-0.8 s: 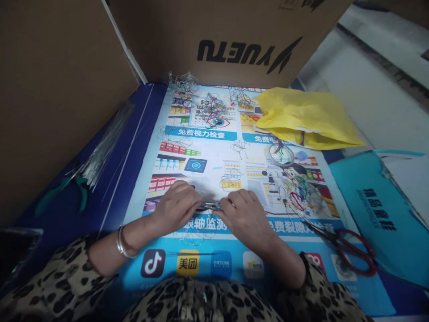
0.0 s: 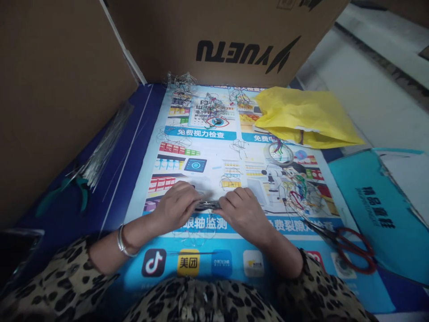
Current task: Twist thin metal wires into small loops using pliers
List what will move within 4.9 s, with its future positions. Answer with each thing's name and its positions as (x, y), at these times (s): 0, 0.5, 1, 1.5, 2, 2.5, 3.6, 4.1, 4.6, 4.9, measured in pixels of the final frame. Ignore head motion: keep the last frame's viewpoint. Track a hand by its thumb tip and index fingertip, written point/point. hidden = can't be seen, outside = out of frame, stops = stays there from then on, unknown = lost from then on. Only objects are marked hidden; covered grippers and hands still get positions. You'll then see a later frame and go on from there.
bent thin silver wire piece: (192, 231) (191, 231) (191, 232) (191, 233) (191, 234) (195, 230) (193, 231) (193, 232) (192, 234) (200, 237)

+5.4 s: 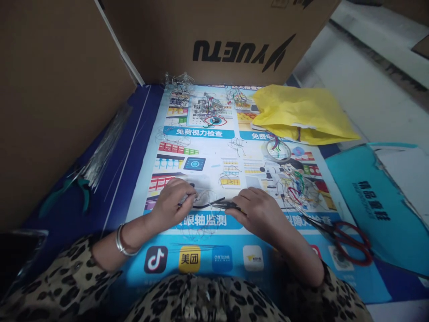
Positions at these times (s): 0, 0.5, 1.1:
bent thin silver wire piece: (198, 225) (204, 229) (207, 232)
left hand: (193, 196)/(197, 197) (197, 206)/(203, 208) (203, 211)/(209, 207)

